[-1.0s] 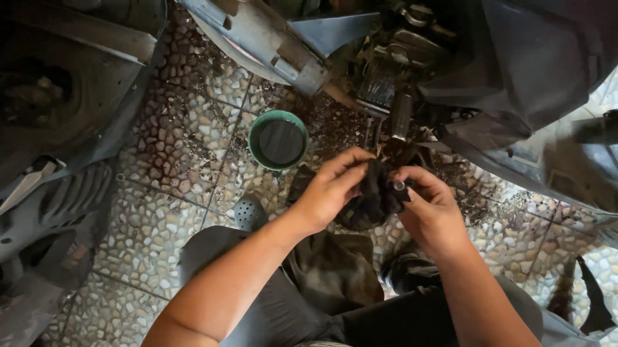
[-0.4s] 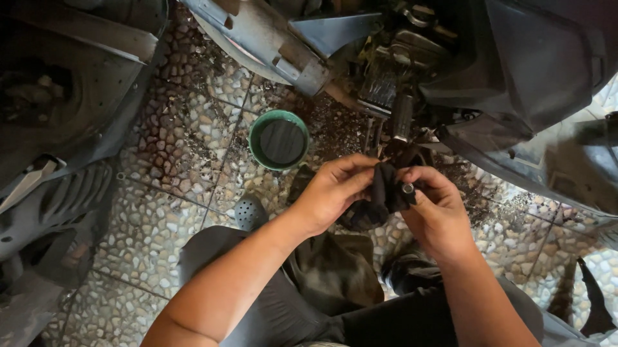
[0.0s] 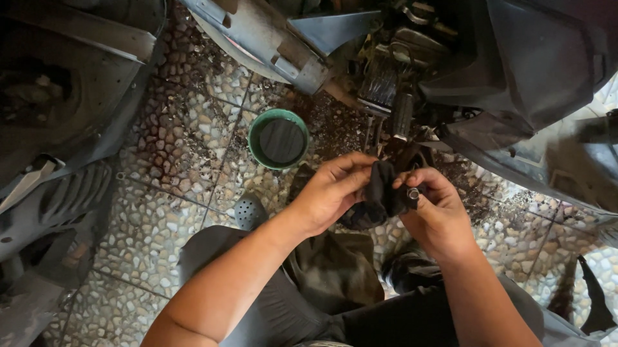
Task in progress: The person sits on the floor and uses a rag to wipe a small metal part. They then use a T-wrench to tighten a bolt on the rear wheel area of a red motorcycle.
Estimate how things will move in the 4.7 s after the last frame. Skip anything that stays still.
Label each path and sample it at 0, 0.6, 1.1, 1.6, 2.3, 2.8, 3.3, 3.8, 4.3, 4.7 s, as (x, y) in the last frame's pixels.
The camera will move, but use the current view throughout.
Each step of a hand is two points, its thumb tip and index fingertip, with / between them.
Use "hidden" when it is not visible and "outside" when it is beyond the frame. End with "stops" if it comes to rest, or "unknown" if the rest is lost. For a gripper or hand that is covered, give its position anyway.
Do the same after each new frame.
small cylindrical metal part: (412, 195) (401, 184) (398, 182) (396, 178) (383, 182) (383, 180) (385, 178) (389, 184) (414, 194) (418, 198)
left hand: (365, 173)/(377, 164) (384, 192)/(382, 180) (389, 198)/(385, 175) (378, 185)/(385, 175) (374, 189)/(375, 175) (373, 190)/(375, 178) (373, 192)/(376, 179) (373, 186)/(373, 175) (376, 184)/(376, 175) (380, 195)/(378, 178)
right hand: (415, 195)/(414, 183) (407, 189)/(406, 177) (407, 190)/(406, 177) (405, 187)/(405, 174) (397, 191)/(394, 178) (396, 190)/(393, 178) (398, 189)/(394, 178) (404, 192)/(398, 181) (416, 196)/(413, 183) (419, 201)/(416, 187)

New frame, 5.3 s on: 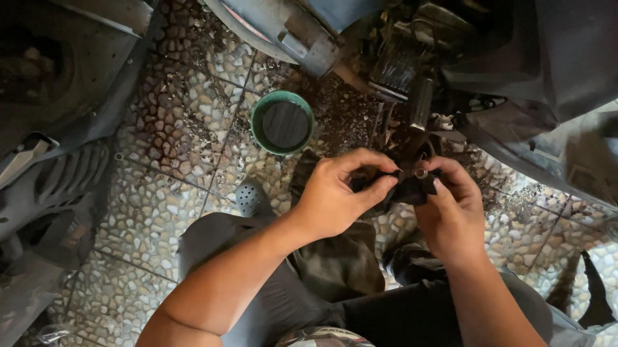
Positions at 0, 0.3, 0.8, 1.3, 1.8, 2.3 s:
small cylindrical metal part: (421, 174) (412, 179) (410, 179) (409, 179) (403, 178) (401, 179)
right hand: (432, 183)/(428, 167) (425, 184)/(421, 171) (423, 186)/(420, 172) (421, 188)/(419, 174) (416, 187)/(415, 173) (415, 187)/(413, 174)

